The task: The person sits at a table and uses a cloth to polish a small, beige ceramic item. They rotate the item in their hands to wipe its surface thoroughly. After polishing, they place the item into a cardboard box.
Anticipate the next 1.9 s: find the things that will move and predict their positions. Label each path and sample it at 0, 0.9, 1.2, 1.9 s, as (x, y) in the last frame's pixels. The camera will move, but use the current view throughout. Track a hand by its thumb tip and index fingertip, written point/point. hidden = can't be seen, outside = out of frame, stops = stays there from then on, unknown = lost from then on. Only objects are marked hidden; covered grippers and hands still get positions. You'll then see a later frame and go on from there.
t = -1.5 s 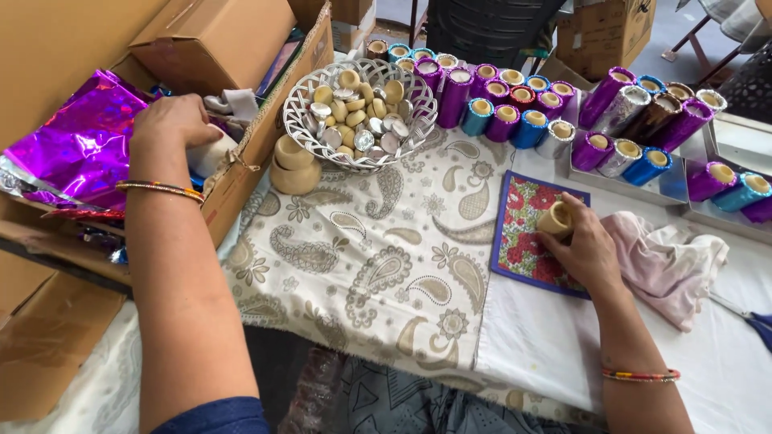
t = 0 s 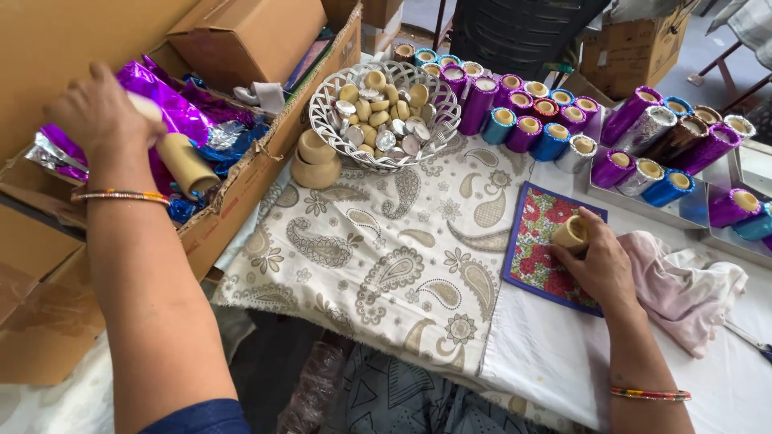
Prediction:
smooth white stone: (142, 111) (113, 154) stops
blue foil sheet: (226, 154) (226, 154) (241, 137) (224, 114)
purple foil sheet: (163, 106) (121, 115) stops
left hand: (140, 119)/(93, 71) (228, 115)/(235, 112) (238, 141)/(241, 109) (191, 69)/(195, 67)

